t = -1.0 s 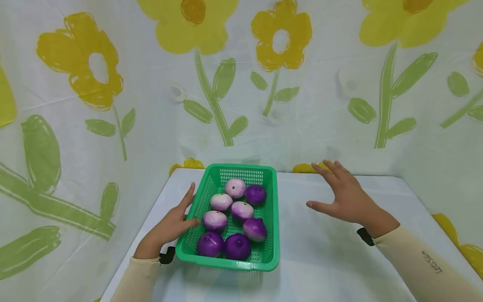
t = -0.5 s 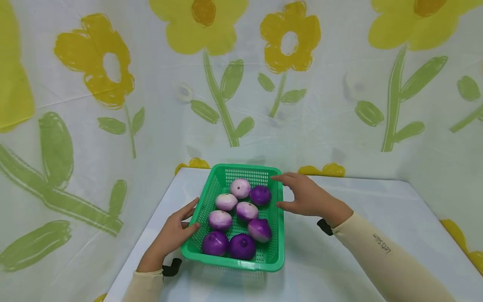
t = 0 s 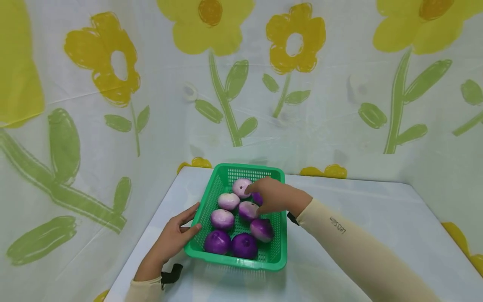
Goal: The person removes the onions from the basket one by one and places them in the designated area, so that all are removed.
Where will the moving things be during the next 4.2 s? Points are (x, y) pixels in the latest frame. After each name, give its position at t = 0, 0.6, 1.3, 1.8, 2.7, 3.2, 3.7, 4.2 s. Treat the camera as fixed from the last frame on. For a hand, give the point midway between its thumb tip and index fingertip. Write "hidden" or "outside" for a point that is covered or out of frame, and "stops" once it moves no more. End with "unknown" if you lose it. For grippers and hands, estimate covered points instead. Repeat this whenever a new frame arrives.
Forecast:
purple and white onion: (248, 211) (247, 211) (246, 209) (247, 208) (252, 193) (279, 176) (297, 184) (295, 193)
right hand: (248, 206) (239, 217) (239, 213) (239, 211) (247, 196) (278, 179) (299, 182) (294, 192)

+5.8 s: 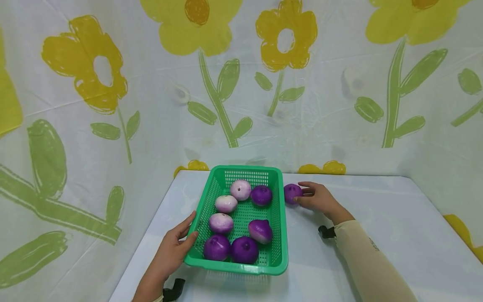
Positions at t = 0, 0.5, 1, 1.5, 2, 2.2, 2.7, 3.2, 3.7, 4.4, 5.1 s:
right hand: (294, 192) (299, 193) (301, 191) (283, 181) (249, 192) (239, 196) (230, 207) (225, 210) (223, 210) (220, 207) (221, 205)

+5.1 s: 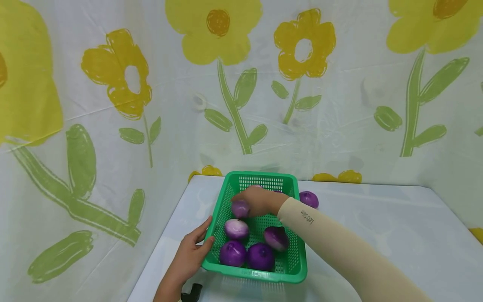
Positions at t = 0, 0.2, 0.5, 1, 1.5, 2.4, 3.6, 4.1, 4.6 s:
light purple and white onion: (241, 208) (242, 208) (244, 207) (250, 197) (281, 188) (332, 199) (333, 205) stops
right hand: (236, 210) (238, 210) (240, 208) (247, 197) (279, 189) (335, 199) (334, 205) stops

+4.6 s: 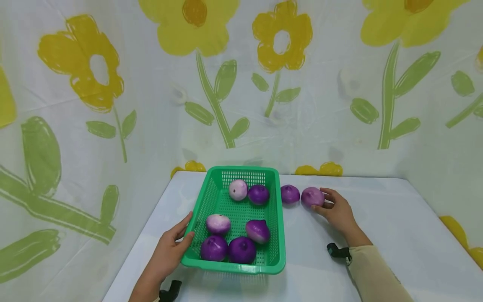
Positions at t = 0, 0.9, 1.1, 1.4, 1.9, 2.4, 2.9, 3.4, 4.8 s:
right hand: (316, 198) (316, 199) (317, 199) (319, 199) (323, 200) (294, 194) (245, 210) (224, 226) (215, 229)

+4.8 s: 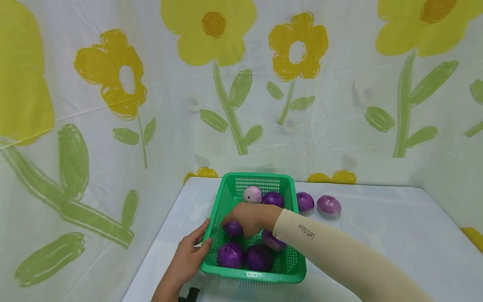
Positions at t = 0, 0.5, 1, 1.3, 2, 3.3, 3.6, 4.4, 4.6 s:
purple and white onion: (234, 227) (234, 226) (233, 226) (235, 225) (253, 207) (341, 191) (352, 195) (352, 206) (351, 206)
right hand: (230, 234) (226, 230) (226, 231) (227, 230) (248, 212) (341, 190) (353, 193) (354, 204) (352, 205)

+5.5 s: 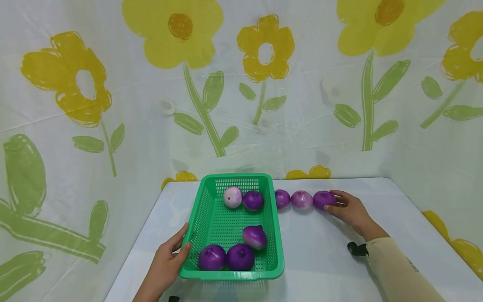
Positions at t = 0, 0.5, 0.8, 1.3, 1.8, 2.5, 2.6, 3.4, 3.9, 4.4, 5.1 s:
right hand: (326, 200) (329, 201) (330, 202) (333, 203) (333, 203) (331, 200) (326, 199) (248, 207) (238, 193) (234, 193) (227, 197)

